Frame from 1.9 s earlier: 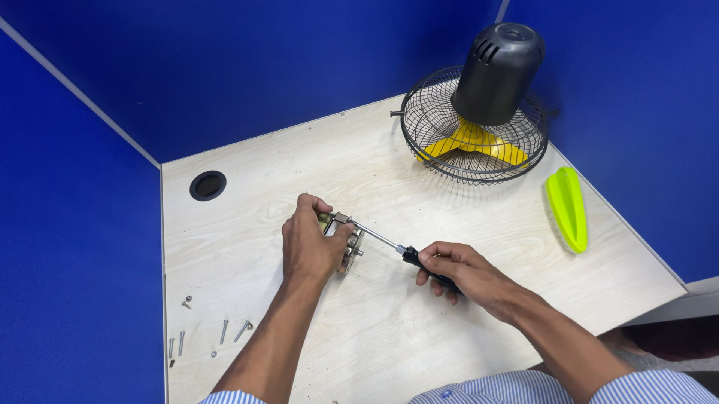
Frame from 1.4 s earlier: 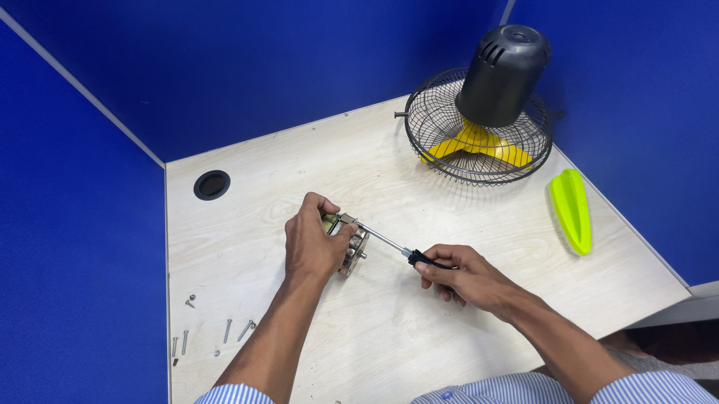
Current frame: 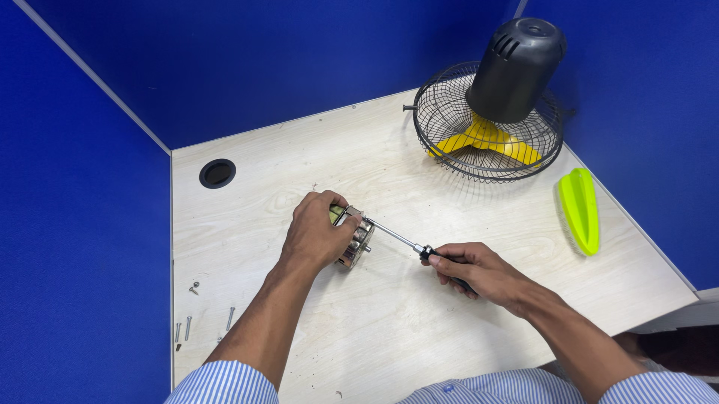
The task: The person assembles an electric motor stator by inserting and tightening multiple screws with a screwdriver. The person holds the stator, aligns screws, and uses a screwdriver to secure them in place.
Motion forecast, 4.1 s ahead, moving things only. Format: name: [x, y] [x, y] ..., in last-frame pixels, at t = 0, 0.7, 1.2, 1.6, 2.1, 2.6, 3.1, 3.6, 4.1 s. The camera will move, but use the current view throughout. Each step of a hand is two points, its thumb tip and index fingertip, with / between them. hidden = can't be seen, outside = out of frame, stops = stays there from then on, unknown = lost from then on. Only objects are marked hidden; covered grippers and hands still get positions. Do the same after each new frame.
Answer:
black-handled screwdriver: [425, 252] [424, 254] [423, 253] [423, 260] [420, 249] [417, 253] [414, 278] [430, 260] [422, 255]
left hand: [356, 220]/[345, 211] [357, 221]/[347, 212] [357, 220]/[346, 212] [357, 221]/[346, 213] [349, 212]/[343, 208] [339, 209]/[337, 214] [377, 242]/[356, 212] [371, 256]/[348, 196] [359, 255]/[357, 206]
right hand: [432, 260]/[432, 279] [431, 253]/[430, 279] [425, 260]/[429, 275] [428, 253]/[424, 282] [417, 263]/[426, 268] [415, 268]/[424, 273] [407, 288]/[416, 293] [426, 271]/[434, 277] [419, 263]/[422, 274]

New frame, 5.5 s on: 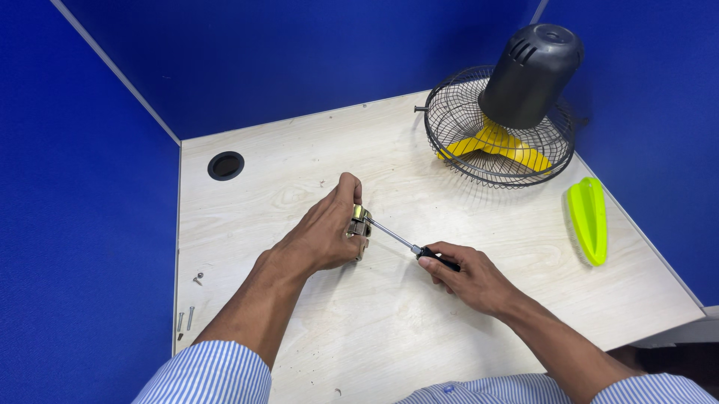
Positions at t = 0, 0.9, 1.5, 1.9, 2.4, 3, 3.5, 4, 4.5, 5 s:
black-handled screwdriver: [422, 252] [418, 255] [422, 253] [429, 244] [432, 246] [424, 247] [424, 237] [421, 249] stops
left hand: [358, 249]/[360, 207] [358, 247]/[360, 206] [361, 249]/[362, 207] [358, 249]/[360, 208] [359, 252]/[365, 224] [367, 247]/[363, 202] [367, 246]/[362, 204] [365, 247]/[364, 207] [361, 244]/[364, 210] [361, 245]/[364, 219]
right hand: [422, 261]/[424, 272] [423, 258]/[426, 275] [425, 259]/[426, 275] [430, 249]/[425, 265] [433, 252]/[430, 270] [425, 254]/[429, 272] [423, 246]/[425, 262] [420, 255]/[426, 271] stops

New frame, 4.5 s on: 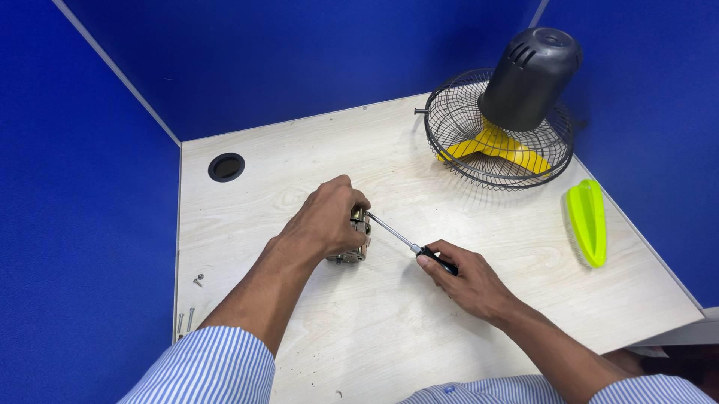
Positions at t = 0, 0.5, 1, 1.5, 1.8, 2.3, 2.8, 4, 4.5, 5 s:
black-handled screwdriver: [421, 251] [419, 254] [424, 261] [415, 262] [413, 262] [412, 261] [412, 262] [432, 238] stops
small metal nut: hidden hidden hidden hidden hidden hidden [389, 182] [389, 182] [361, 160] hidden
left hand: [360, 246]/[363, 212] [360, 247]/[363, 221] [362, 218]/[351, 200] [357, 205]/[352, 200] [353, 205]/[351, 200] [354, 210]/[350, 200] [355, 210]/[350, 201] [352, 181]/[347, 171] [358, 170]/[353, 161] [352, 167]/[352, 167]
right hand: [421, 258]/[425, 272] [419, 260]/[424, 273] [426, 268]/[426, 269] [419, 271]/[416, 270] [416, 271]/[414, 268] [416, 269]/[413, 267] [415, 271]/[412, 270] [433, 249]/[440, 246] [437, 242]/[442, 244] [439, 245]/[443, 247]

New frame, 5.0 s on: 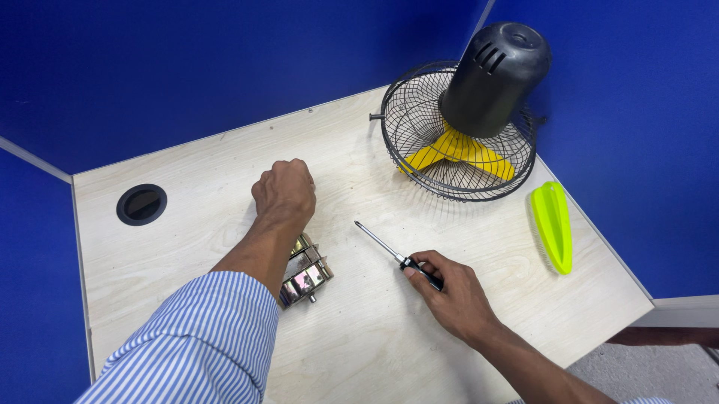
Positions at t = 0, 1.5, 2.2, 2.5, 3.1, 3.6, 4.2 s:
metal motor stator: [302, 269] [289, 272] stops
black-handled screwdriver: [406, 263] [379, 295] [377, 293] stops
left hand: [305, 190]/[305, 189] [282, 238]/[280, 239] [292, 243]/[273, 240] [294, 244]/[282, 252] [289, 246]/[278, 254] [289, 247]/[277, 259] [283, 247]/[282, 247]
right hand: [409, 275]/[414, 273] [384, 308]/[383, 297] [382, 307]/[383, 289] stops

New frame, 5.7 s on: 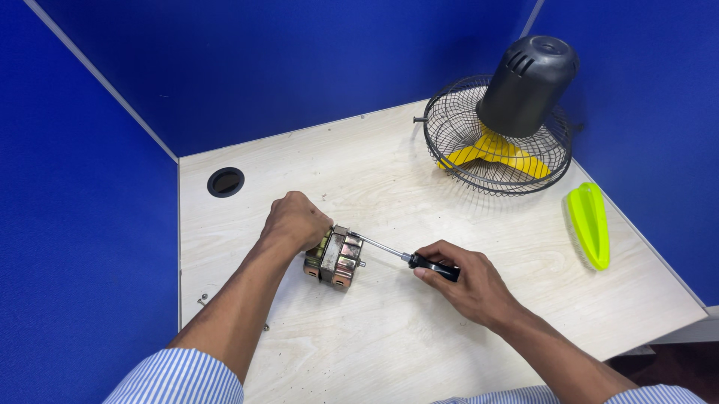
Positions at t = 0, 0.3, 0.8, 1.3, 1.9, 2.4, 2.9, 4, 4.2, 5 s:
left hand: [329, 225]/[327, 229] [329, 227]/[326, 230] [327, 225]/[322, 230] [336, 234]/[323, 226] [327, 234]/[319, 227] [326, 231]/[321, 234] [323, 231]/[318, 235] [313, 235]/[321, 233] [315, 234]/[320, 237] [318, 228]/[320, 237]

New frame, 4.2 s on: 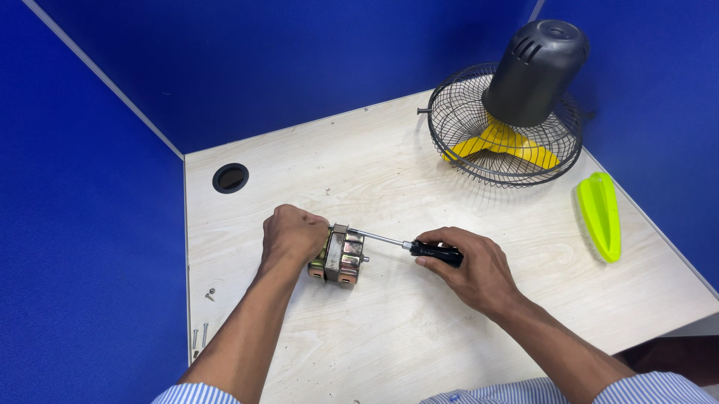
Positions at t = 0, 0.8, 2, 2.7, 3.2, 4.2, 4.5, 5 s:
black-handled screwdriver: [411, 247] [407, 259] [404, 261] [404, 265] [408, 264] [409, 264] [409, 267] [413, 268]
left hand: [320, 228]/[326, 231] [324, 223]/[326, 231] [319, 231]/[323, 237] [346, 243]/[320, 236] [350, 246]/[328, 234] stops
right hand: [420, 265]/[421, 246] [417, 267]/[420, 265] [410, 274]/[414, 264] [407, 280]/[415, 275] [412, 280]/[415, 269] [415, 280]/[416, 260] [414, 276]/[416, 277] [416, 283]/[422, 277]

